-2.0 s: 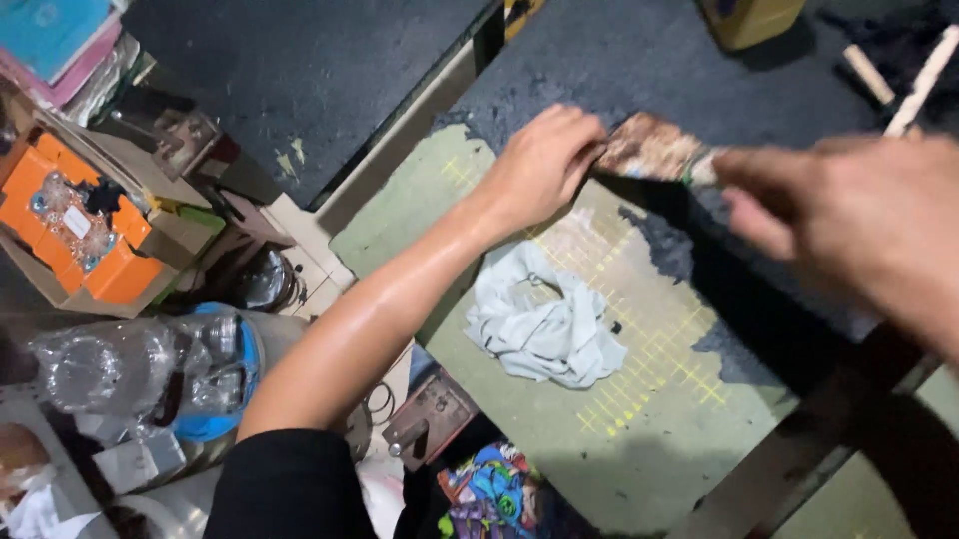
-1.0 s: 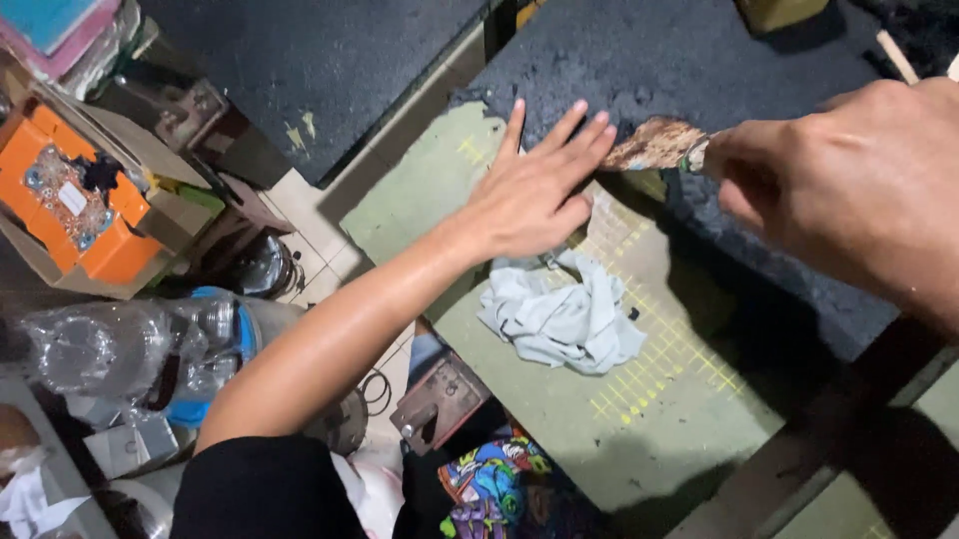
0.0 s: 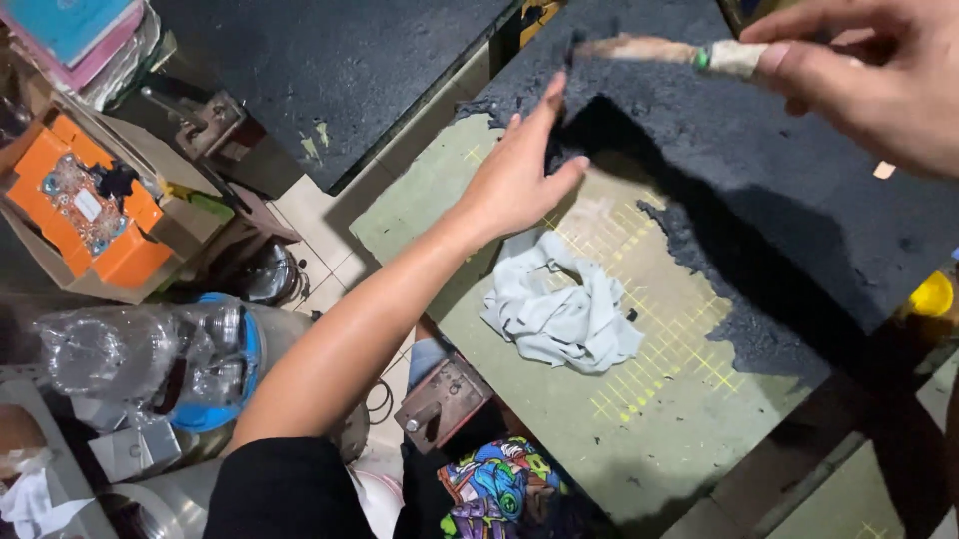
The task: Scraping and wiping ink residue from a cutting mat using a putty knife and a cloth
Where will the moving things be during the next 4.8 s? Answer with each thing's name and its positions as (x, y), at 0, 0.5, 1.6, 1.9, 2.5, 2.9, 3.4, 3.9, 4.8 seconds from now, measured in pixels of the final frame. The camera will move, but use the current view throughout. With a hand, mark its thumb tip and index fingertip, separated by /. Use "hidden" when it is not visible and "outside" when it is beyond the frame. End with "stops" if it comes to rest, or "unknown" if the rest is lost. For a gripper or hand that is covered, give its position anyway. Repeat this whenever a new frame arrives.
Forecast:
rusty putty knife: (707, 57) (685, 172) (716, 219) (716, 219) (716, 219) (716, 219) (716, 219) (716, 219) (739, 207)
clean wooden popsicle stick: (898, 96) (898, 96) (898, 96) (898, 96) (894, 83) (899, 45) outside (870, 16) (554, 122)
ink-stained wooden popsicle stick: (934, 96) (934, 96) (934, 96) (934, 96) (900, 78) (917, 42) outside (877, 80) (877, 80)
small clump of black ink residue: (581, 54) (588, 129) (587, 172) (587, 172) (587, 172) (587, 172) (587, 172) (587, 172) (608, 171)
left hand: (578, 154)/(552, 71) (591, 156)/(574, 90) (574, 152)/(578, 110) (574, 161)/(583, 129) (574, 163)/(583, 127) (574, 154)/(584, 116) (573, 167)/(579, 100) (574, 168)/(582, 119) (521, 153)/(539, 153)
right hand: (758, 65)/(745, 49) (726, 207)/(717, 153) (848, 137)/(912, 164) (930, 140)/(912, 160) (919, 131)/(919, 132) (920, 70)/(944, 84) outside outside (731, 237)/(786, 213)

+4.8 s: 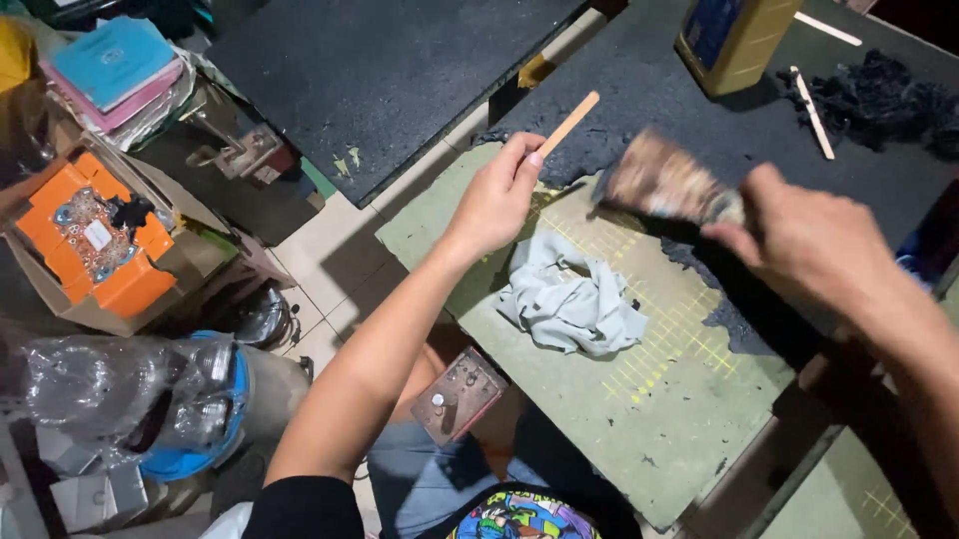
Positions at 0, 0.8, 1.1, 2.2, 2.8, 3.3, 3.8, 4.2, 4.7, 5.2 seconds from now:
rusty putty knife: (716, 207) (763, 154) (840, 140) (886, 261) (804, 207) (706, 154) (688, 227) (619, 196) (601, 181) (668, 151)
clean wooden popsicle stick: (563, 129) (636, 129) (698, 115) (832, 90) (664, 120) stops
small clump of black ink residue: (604, 186) (633, 164) (680, 137) (746, 142) stops
left hand: (537, 153)/(550, 157) (626, 133)/(632, 134) (689, 113)/(688, 129) (736, 123)/(810, 77) (524, 162)/(543, 104) (520, 204)/(526, 167) (526, 208)/(524, 166) stops
right hand: (712, 230)/(755, 211) (745, 186)/(794, 151) (811, 168)/(876, 139) (890, 306)/(876, 254) (805, 238)/(812, 192) (709, 165)/(719, 173) (734, 264)/(708, 208) (651, 227)/(661, 237) (627, 197)/(641, 213) (679, 187)/(676, 141)

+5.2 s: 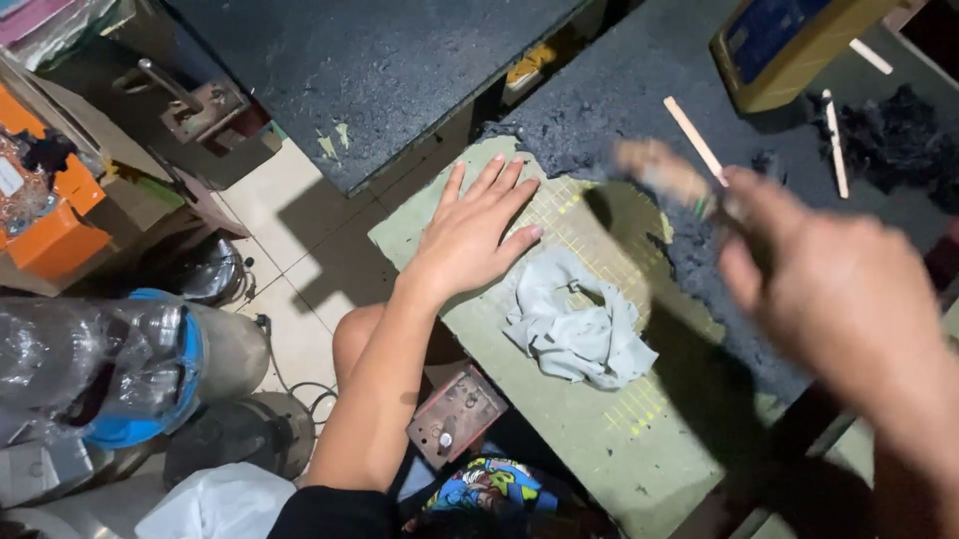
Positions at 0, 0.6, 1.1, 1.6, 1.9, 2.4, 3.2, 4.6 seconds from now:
rusty putty knife: (712, 202) (624, 223) (648, 167) (748, 193) (729, 184) (723, 184) (704, 146) (725, 223)
right hand: (720, 246)/(718, 189) (667, 262)/(664, 298) (661, 189)/(649, 180) (783, 225)/(764, 181) (753, 213)/(735, 174) (752, 207)/(731, 170) (735, 185)/(716, 138) (748, 250)/(734, 209)

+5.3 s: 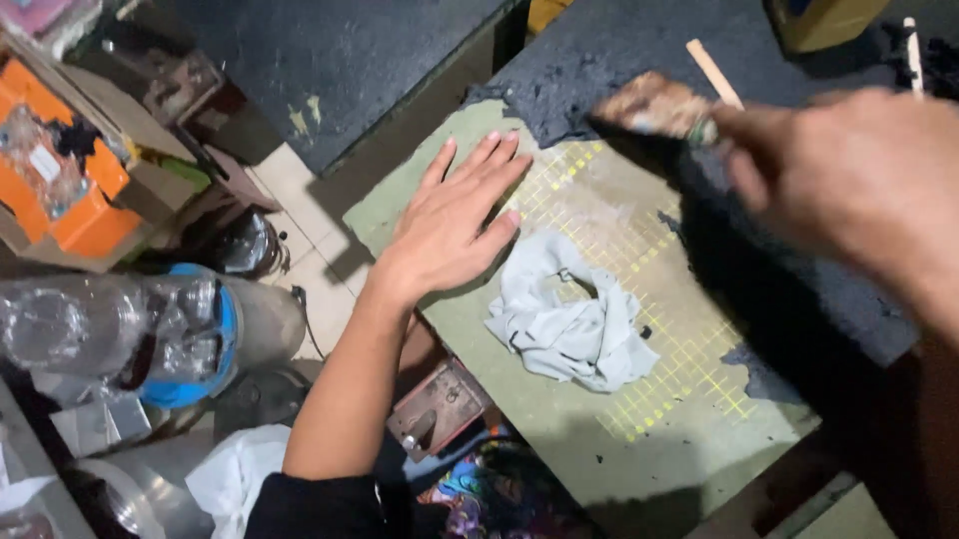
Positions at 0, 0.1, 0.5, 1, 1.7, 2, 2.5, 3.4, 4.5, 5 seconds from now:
rusty putty knife: (704, 124) (765, 97) (609, 228) (571, 223) (571, 194) (561, 199) (566, 189) (549, 200) (555, 174) (683, 119)
left hand: (520, 217)/(529, 158) (512, 209)/(523, 143) (510, 213)/(517, 145) (505, 214)/(512, 140) (503, 214)/(516, 139) (502, 212)/(514, 139) (504, 214)/(512, 137) (508, 216)/(528, 145) (511, 217)/(527, 150) (497, 203)/(516, 136)
right hand: (731, 159)/(729, 121) (780, 141)/(764, 94) (646, 266)/(640, 220) (601, 244)/(611, 259) (605, 241)/(607, 269) (598, 223)/(610, 276) (573, 212)/(606, 261) (558, 221)/(581, 239) (597, 201)/(615, 258) (702, 121)/(699, 125)

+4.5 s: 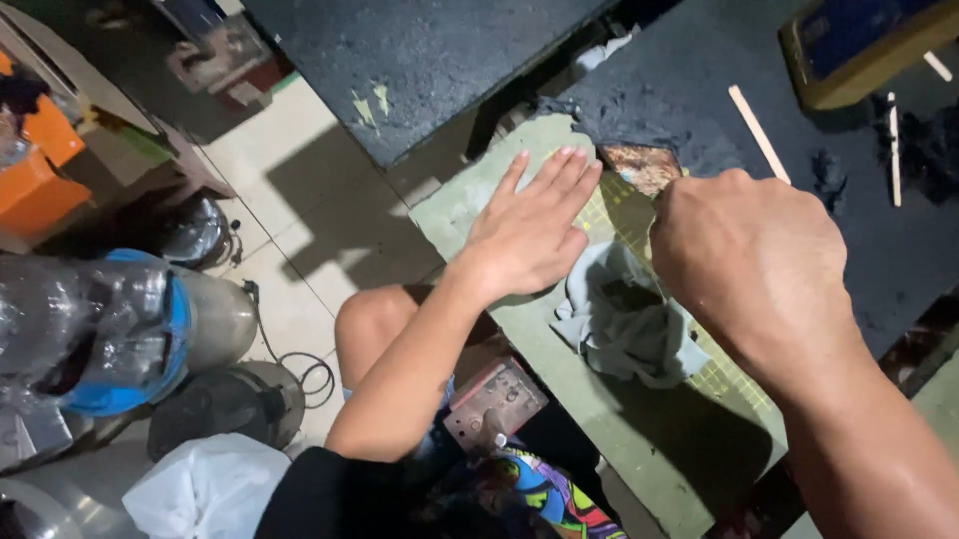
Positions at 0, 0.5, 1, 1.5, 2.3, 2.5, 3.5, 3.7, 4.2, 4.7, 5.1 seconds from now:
rusty putty knife: (665, 193) (771, 157) (680, 213) (667, 180) (843, 196) (830, 221) (783, 180) (775, 175) (814, 202) (774, 168) (791, 196)
left hand: (584, 226)/(599, 165) (582, 213)/(597, 152) (584, 230)/(588, 155) (586, 230)/(591, 158) (679, 167)/(715, 122) (675, 163)/(682, 147) (680, 155)/(673, 149) (682, 153)/(684, 147) (664, 143)/(690, 116) (704, 166)/(735, 147) (714, 197)/(751, 164)
right hand: (713, 222)/(714, 272) (799, 161)/(777, 163) (721, 249)/(715, 271) (698, 195)/(709, 246) (869, 226)/(880, 146) (863, 252)/(854, 205) (795, 207)/(796, 189) (791, 197)/(790, 168) (838, 244)/(836, 173) (874, 219)/(864, 123) (877, 238)/(859, 182)

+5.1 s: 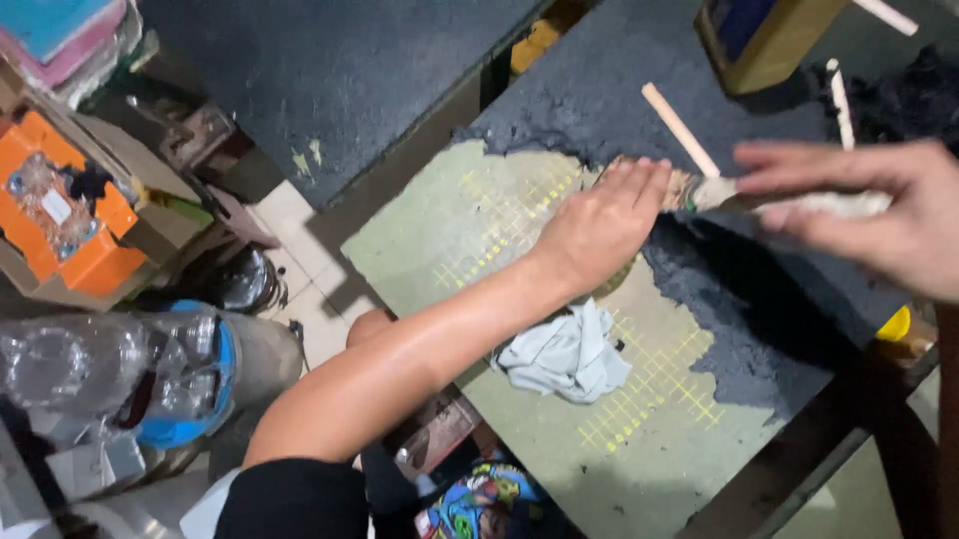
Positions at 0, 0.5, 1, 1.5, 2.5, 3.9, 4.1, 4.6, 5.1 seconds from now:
rusty putty knife: (697, 193) (675, 211) (675, 194) (694, 197) (656, 177) (530, 254) (544, 217) (525, 219) (505, 193)
left hand: (638, 203)/(664, 166) (620, 213)/(659, 173) (616, 190)/(668, 158) (639, 206)/(675, 165) (607, 188)/(639, 139) (583, 156)/(582, 148) (574, 137)/(566, 137) (505, 89)/(535, 72) (485, 190)/(502, 176)
right hand: (773, 228)/(745, 172) (738, 245)/(721, 207) (725, 217)/(713, 183) (743, 247)/(729, 215) (706, 215)/(696, 182) (492, 352)/(523, 356) (504, 303)/(525, 313) (504, 325)/(527, 333) (458, 246)/(489, 270)

